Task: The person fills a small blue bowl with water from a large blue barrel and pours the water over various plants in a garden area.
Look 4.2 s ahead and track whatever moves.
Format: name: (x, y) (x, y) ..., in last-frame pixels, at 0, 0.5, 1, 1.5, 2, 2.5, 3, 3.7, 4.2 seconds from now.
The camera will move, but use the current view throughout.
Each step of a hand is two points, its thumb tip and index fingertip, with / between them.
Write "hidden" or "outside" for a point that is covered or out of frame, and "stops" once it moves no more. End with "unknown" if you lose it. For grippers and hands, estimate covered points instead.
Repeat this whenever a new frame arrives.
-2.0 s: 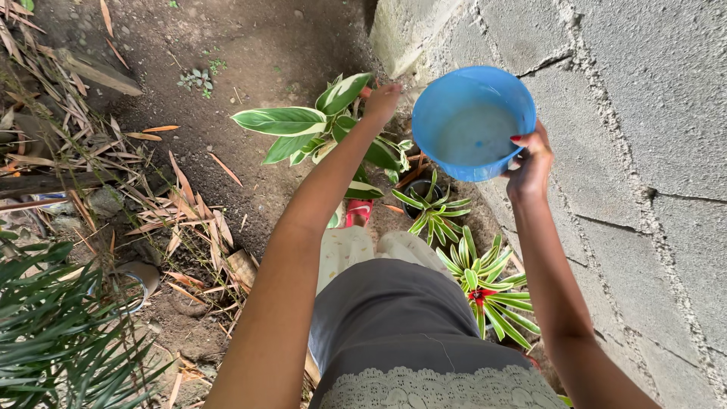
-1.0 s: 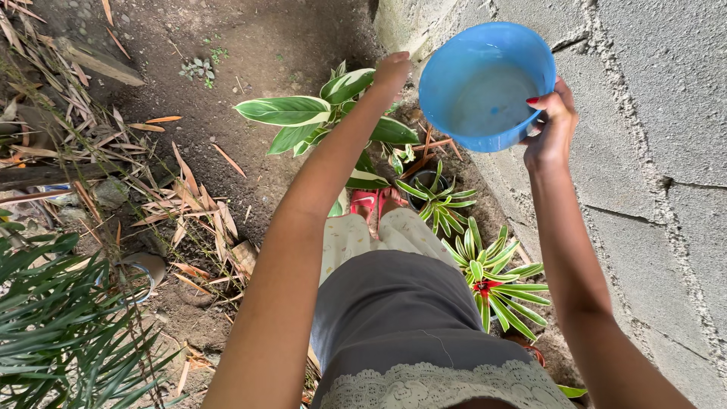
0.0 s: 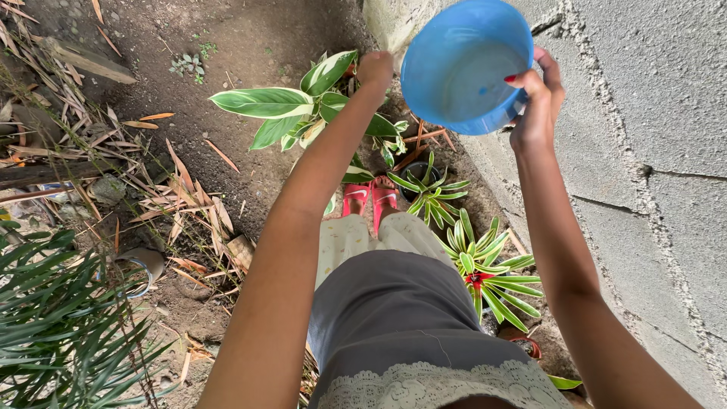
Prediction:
small blue plastic bowl: (467, 67) (476, 57) (478, 51) (473, 47) (480, 47) (491, 45) (475, 38) (390, 207) (325, 333)
left hand: (386, 58)/(386, 58) (392, 53)/(392, 43) (375, 54)/(378, 50) (364, 49)/(349, 46) (372, 51)/(373, 50) (386, 54)/(385, 57) (364, 54)/(352, 40) (334, 271)/(341, 232) (324, 394)/(297, 358)
right hand: (516, 83)/(531, 52) (524, 68)/(547, 33) (520, 61)/(548, 27) (509, 53)/(545, 20) (515, 48)/(556, 18) (521, 44)/(569, 14) (534, 28)/(543, 15) (443, 183)/(420, 175) (348, 298)/(325, 279)

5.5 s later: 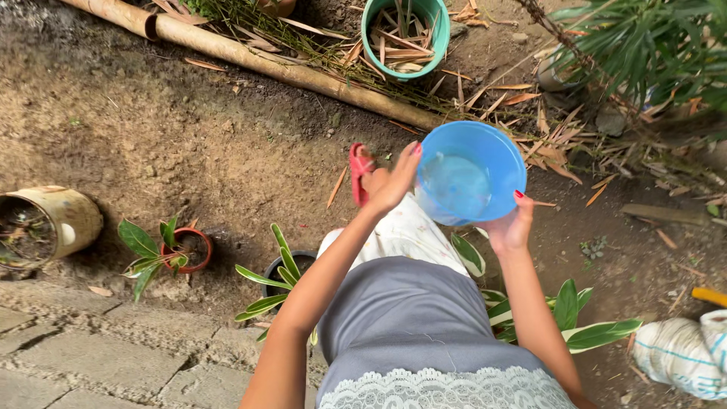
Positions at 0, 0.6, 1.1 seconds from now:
small blue plastic bowl: (470, 173) (469, 71) (468, 35)
left hand: (419, 153)/(420, 141) (361, 136)/(364, 133) (338, 119)/(346, 120)
right hand: (518, 192)/(499, 173) (500, 50)/(488, 62) outside/(490, 24)

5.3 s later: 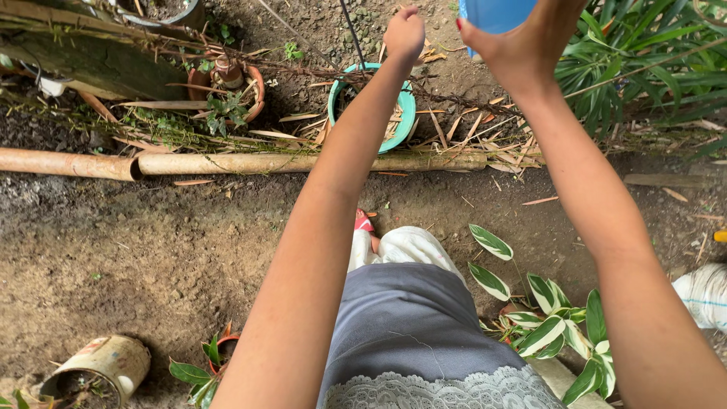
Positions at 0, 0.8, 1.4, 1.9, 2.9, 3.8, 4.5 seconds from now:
small blue plastic bowl: (498, 16) (465, 49) (428, 74) (327, 109) outside outside outside
left hand: (414, 15)/(413, 9) (383, 40)/(404, 45) (328, 67)/(362, 66) (246, 132)/(284, 113) outside outside outside
right hand: (472, 36)/outside (526, 76)/(520, 73) (499, 91)/(471, 70) (394, 95)/(367, 86) outside outside outside

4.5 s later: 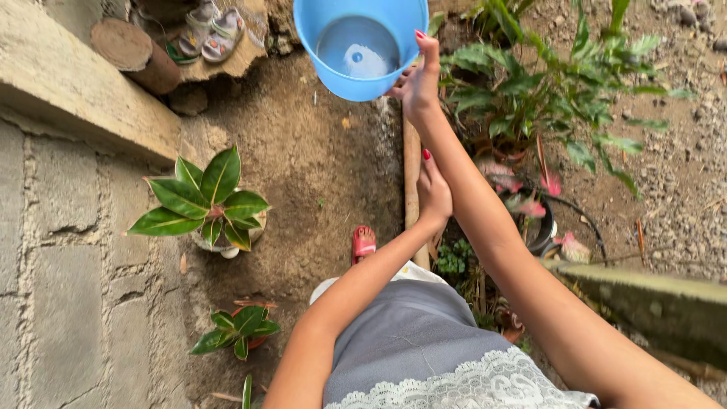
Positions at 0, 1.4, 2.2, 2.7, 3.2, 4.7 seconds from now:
small blue plastic bowl: (360, 39) outside outside outside outside outside
left hand: (427, 156)/(439, 153) outside outside outside outside outside
right hand: (420, 39)/(413, 36) outside outside outside outside outside

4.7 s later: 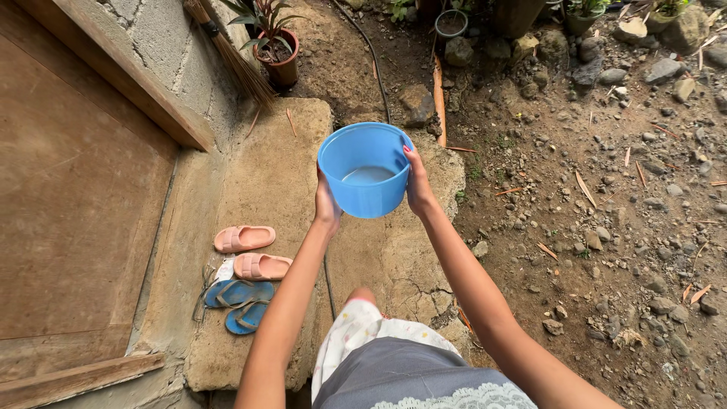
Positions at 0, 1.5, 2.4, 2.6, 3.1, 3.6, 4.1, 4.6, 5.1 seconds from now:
small blue plastic bowl: (365, 168) outside outside outside outside outside outside outside outside
left hand: (318, 167)/(333, 156) outside outside outside outside outside outside outside outside
right hand: (404, 150)/(406, 137) outside outside outside outside outside outside outside outside

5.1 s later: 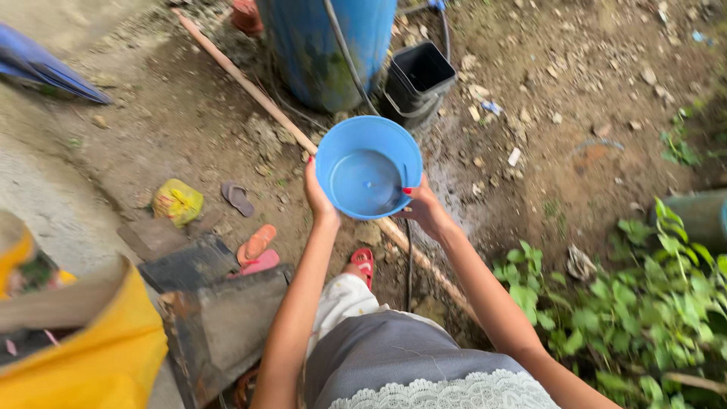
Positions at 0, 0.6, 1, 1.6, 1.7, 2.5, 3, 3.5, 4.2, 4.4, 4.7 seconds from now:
small blue plastic bowl: (368, 166) (332, 51) outside outside outside outside outside outside outside outside outside
left hand: (309, 161)/(325, 152) (274, 82)/(274, 81) (257, 32)/(260, 39) (245, 48)/(250, 57) (244, 57)/(249, 65) (238, 53)/(243, 65) (234, 46)/(240, 53) outside outside outside (258, 23)/(233, 44)
right hand: (411, 190)/(407, 169) (377, 37)/(361, 57) outside outside outside outside outside outside outside outside outside

